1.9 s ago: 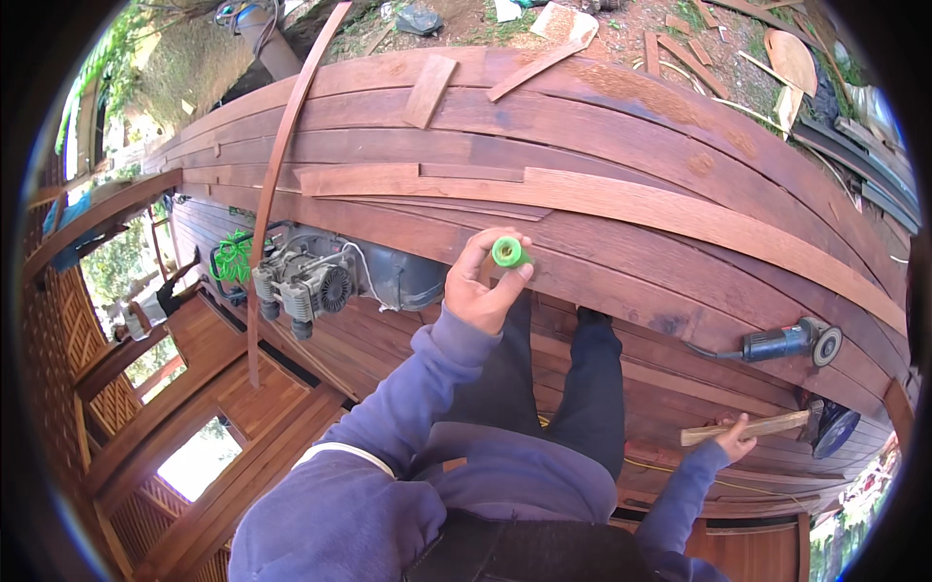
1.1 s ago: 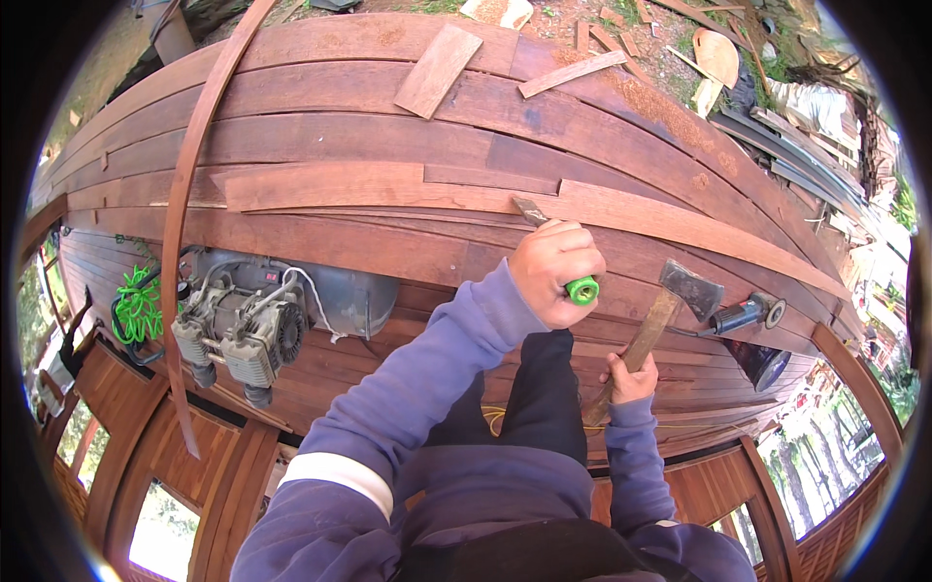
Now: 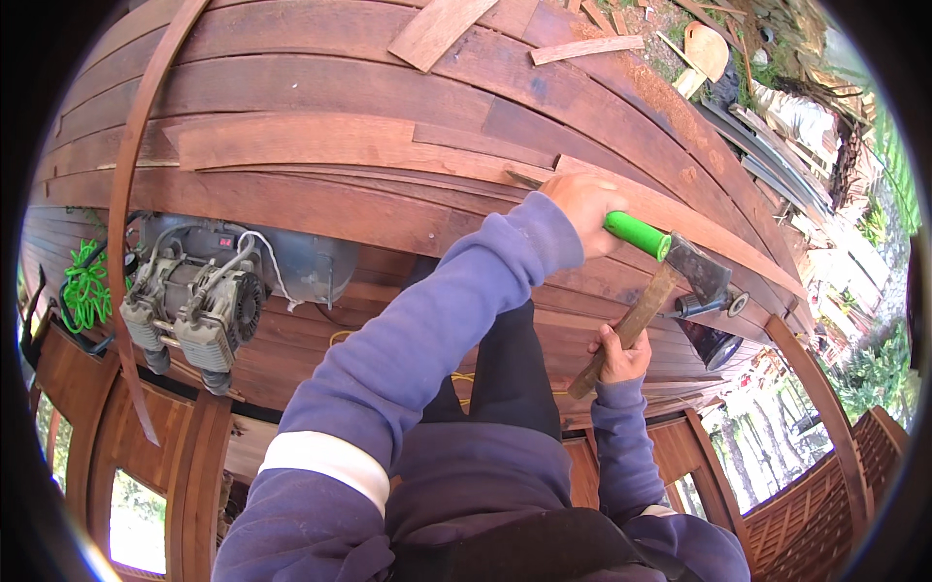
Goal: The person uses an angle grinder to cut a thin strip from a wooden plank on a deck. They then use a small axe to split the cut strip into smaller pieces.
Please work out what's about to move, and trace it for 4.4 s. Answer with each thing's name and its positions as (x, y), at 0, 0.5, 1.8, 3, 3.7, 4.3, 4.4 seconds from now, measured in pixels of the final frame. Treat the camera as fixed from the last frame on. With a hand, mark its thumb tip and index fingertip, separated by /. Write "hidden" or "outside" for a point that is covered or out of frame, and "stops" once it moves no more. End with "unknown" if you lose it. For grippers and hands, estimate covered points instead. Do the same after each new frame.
chisel with green handle: (600, 218) (565, 240) (564, 199) (576, 225) (559, 181) (538, 177) (542, 181)
small axe with wooden handle: (650, 303) (634, 297) (631, 288) (655, 300) (650, 284) (623, 265) (649, 272)
left hand: (622, 236)/(610, 220) (602, 245)/(574, 240) (595, 195)/(576, 195) (596, 210)/(580, 210) (583, 164)/(558, 170) (567, 162)/(541, 171) (568, 166)/(544, 171)

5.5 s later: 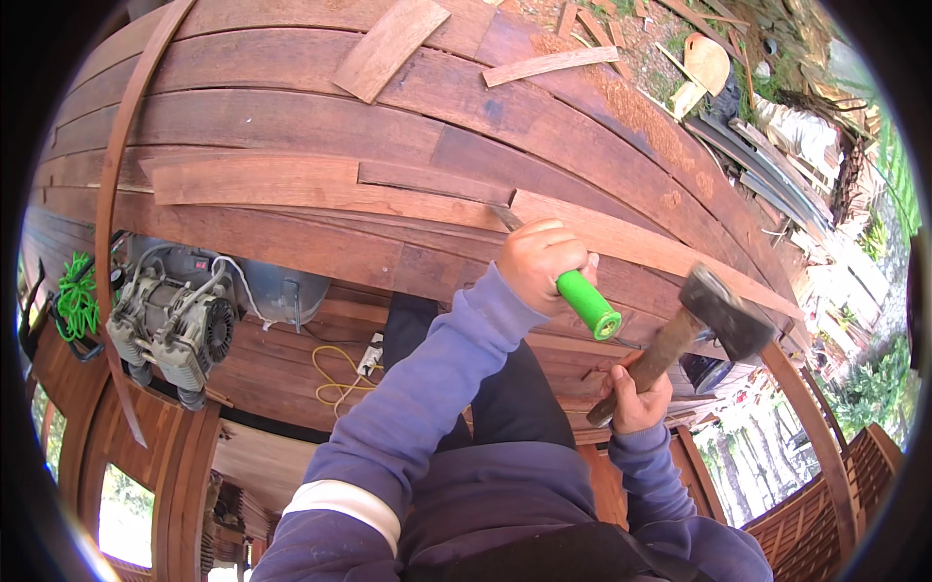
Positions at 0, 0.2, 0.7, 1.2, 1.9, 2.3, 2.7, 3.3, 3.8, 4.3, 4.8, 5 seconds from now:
chisel with green handle: (564, 278) (554, 271) (535, 287) (522, 287) (606, 253) (595, 291) (546, 221) (498, 254) (446, 220) (435, 198) (492, 264) (541, 300)
small axe with wooden handle: (674, 342) (702, 420) (625, 400) (581, 402) (671, 357) (614, 329) (600, 315) (582, 300) (546, 306) (653, 383) (656, 363) (666, 390)
left hand: (592, 258)/(569, 270) (583, 252)/(560, 265) (565, 273)/(541, 282) (556, 266)/(531, 278) (613, 267)/(605, 256) (591, 288)/(581, 276) (568, 236)/(556, 233) (539, 229)/(503, 238) (472, 191)/(435, 207) (458, 172)/(426, 187) (514, 272)/(502, 267) (569, 307)/(553, 302)
right hand: (617, 367)/(621, 366) (622, 391)/(633, 387) (578, 405)/(580, 392) (559, 412)/(575, 401) (614, 370)/(615, 373) (587, 356)/(593, 356) (576, 341)/(589, 340) (546, 335)/(562, 323) (501, 351)/(521, 339) (538, 386)/(583, 357) (572, 389)/(596, 378) (594, 403)/(614, 395)

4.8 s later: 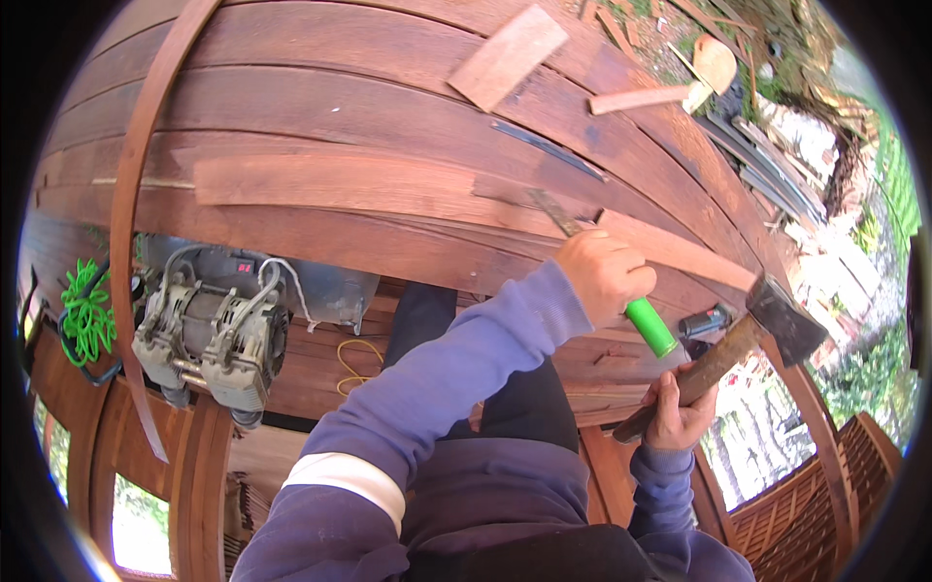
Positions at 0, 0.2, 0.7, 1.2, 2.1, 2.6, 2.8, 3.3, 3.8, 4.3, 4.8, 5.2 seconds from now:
chisel with green handle: (615, 282) (640, 309) (647, 296) (666, 265) (714, 355) (628, 158) (624, 169) (626, 186) (640, 201) (594, 196) (617, 216) (612, 265)
small axe with wooden handle: (724, 356) (718, 375) (706, 354) (736, 328) (766, 430) (754, 295) (748, 287) (734, 316) (793, 327) (771, 303) (783, 324) (741, 284)
left hand: (632, 289)/(626, 286) (660, 314)/(651, 311) (667, 286)/(654, 290) (687, 255)/(672, 259) (732, 359)/(715, 350) (671, 177)/(649, 194) (661, 170)/(641, 190) (661, 192)/(639, 205) (662, 218)/(645, 227) (638, 208)/(622, 213) (641, 231)/(626, 236) (654, 254)/(634, 257)
right hand: (665, 378)/(681, 368) (667, 387)/(680, 381) (662, 375)/(674, 369) (690, 354)/(701, 344) (731, 436)/(742, 429) (718, 317)/(729, 298) (712, 310)/(721, 293) (702, 337)/(711, 321) (760, 355)/(766, 332) (741, 338)/(742, 326) (745, 359)/(758, 339) (721, 324)/(727, 314)

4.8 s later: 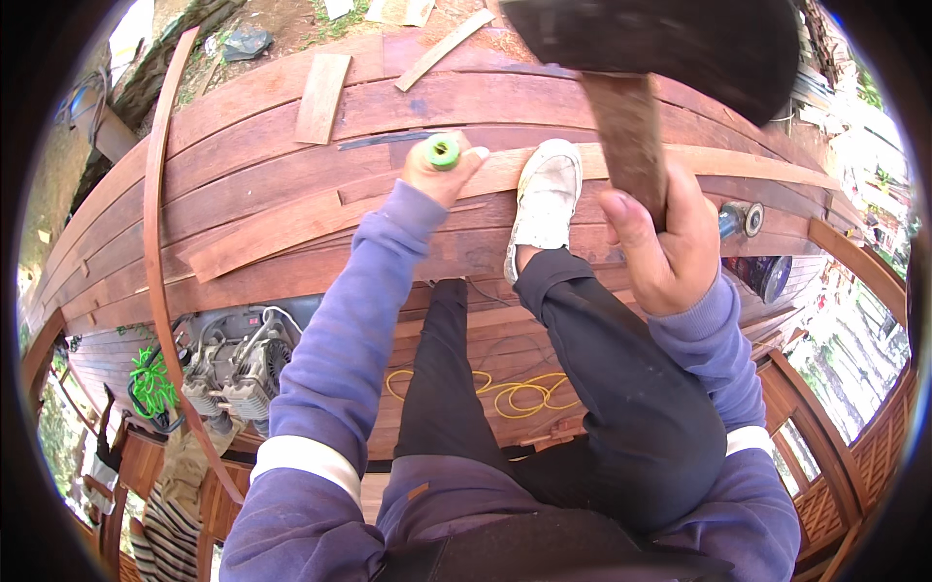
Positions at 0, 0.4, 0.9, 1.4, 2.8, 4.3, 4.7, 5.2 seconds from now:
chisel with green handle: (443, 156) (433, 198) (449, 148) (456, 240) (469, 154) (521, 210) (549, 196) (548, 204)
small axe with wooden handle: (629, 124) (582, 130) (565, 137) (589, 141) (679, 184) (614, 232) stops
left hand: (483, 155)/(466, 167) (480, 165)/(458, 180) (482, 148)/(471, 160) (481, 217)/(464, 223) (483, 169)/(483, 152) (524, 218)/(526, 193) (336, 230)/(310, 184) (331, 230)/(316, 214)
right hand: (594, 203)/(609, 168) (587, 188)/(600, 175) (575, 199)/(589, 180) (602, 191)/(618, 183) (582, 229)/(598, 185) (615, 213)/(636, 195) (557, 243)/(566, 226) (590, 232)/(575, 205)

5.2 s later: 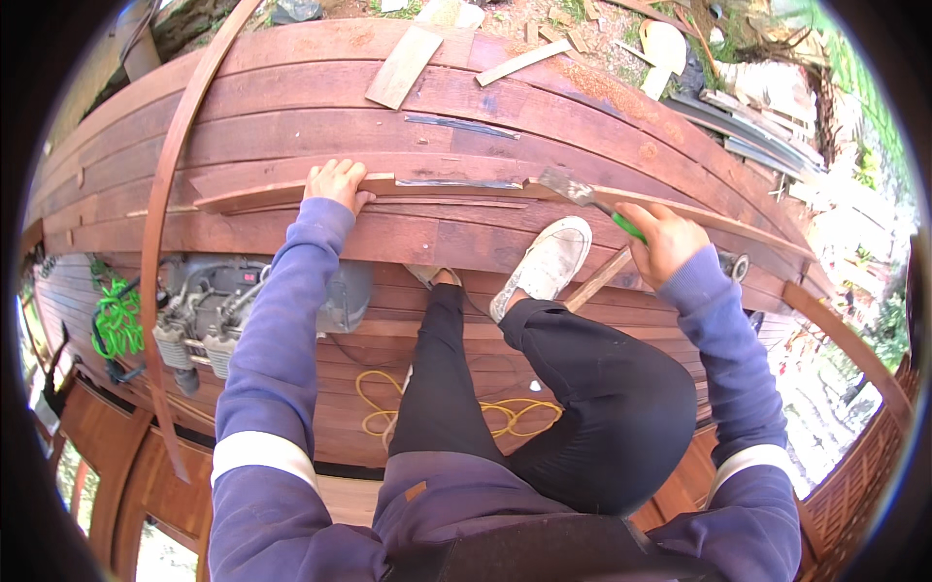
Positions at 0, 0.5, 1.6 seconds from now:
chisel with green handle: (601, 208) (547, 177) (598, 243)
long notched wooden plank: (510, 191) (490, 194) (556, 164)
left hand: (367, 196)/(359, 176) (369, 190)/(367, 182) (327, 186)/(332, 104)
right hand: (632, 237)/(623, 214) (572, 172)/(574, 172) (582, 261)/(595, 258)

